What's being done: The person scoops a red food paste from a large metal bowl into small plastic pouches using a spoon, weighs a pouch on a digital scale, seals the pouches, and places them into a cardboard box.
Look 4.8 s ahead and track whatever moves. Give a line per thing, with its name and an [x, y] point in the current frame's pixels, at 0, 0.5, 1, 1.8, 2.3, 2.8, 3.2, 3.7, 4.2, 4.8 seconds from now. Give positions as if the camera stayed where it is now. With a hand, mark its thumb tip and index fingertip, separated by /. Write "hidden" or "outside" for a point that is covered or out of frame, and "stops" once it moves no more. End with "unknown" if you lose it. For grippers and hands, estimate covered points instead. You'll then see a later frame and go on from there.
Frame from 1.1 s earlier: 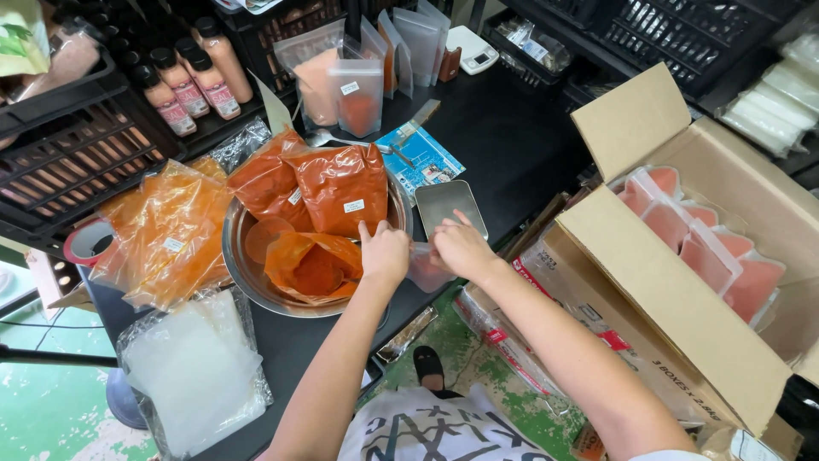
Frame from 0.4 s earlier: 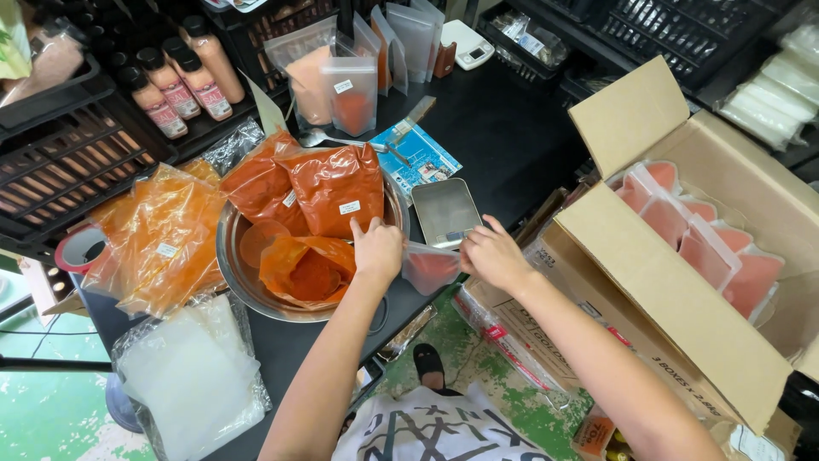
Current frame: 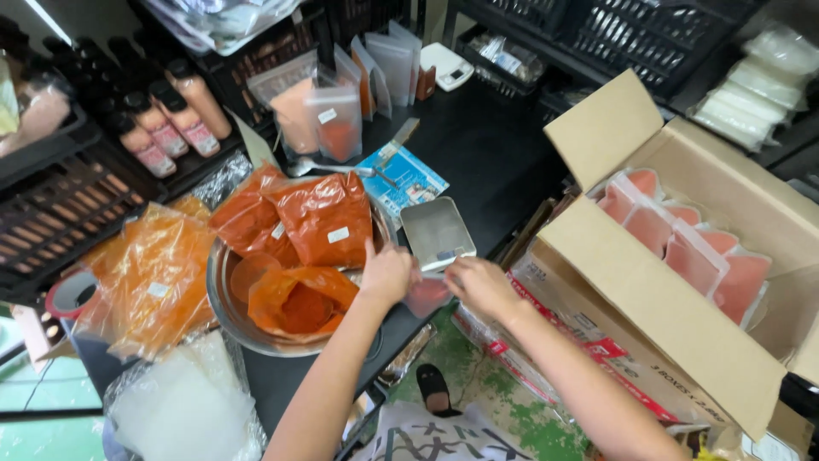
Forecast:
small clear pouch filled with red paste: [427, 292] [463, 230] [493, 173] [490, 206] stops
empty translucent zip pouch: hidden hidden hidden hidden hidden [223, 418] [224, 410] [222, 404] [195, 405] [194, 402]
left hand: [418, 275]/[408, 267] [455, 225]/[449, 181] [484, 200]/[484, 175] [218, 318]/[221, 307] [243, 435]/[237, 429] [238, 434]/[245, 425] [242, 435]/[235, 431] [226, 441]/[227, 435] [194, 419]/[189, 420] outside/[149, 451]
right hand: [445, 285]/[452, 285] [483, 207]/[486, 213] [513, 174]/[502, 188] [219, 361]/[205, 305] [258, 403]/[251, 367] [222, 430]/[228, 443] [240, 423]/[241, 432] [237, 415]/[236, 424] [206, 427]/[208, 425] [222, 398]/[206, 373]

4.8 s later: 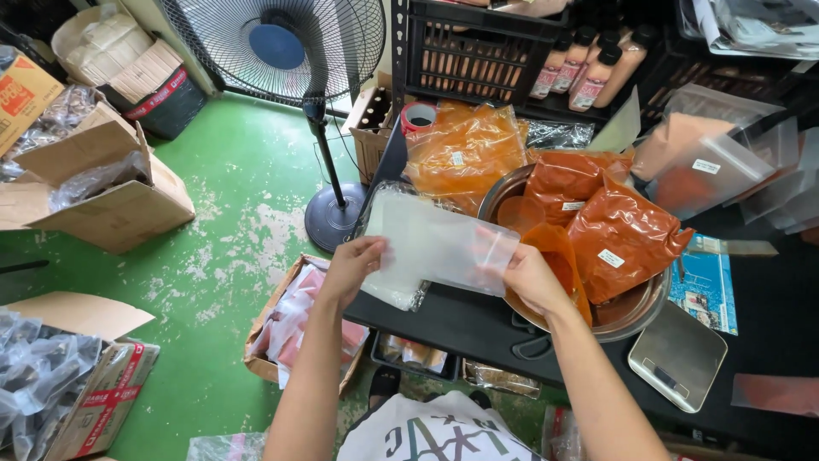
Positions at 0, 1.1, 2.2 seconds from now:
empty translucent zip pouch: [443, 246] [453, 261] [427, 237]
left hand: [386, 244]/[388, 239] [404, 244]/[406, 248] [442, 258]/[420, 211]

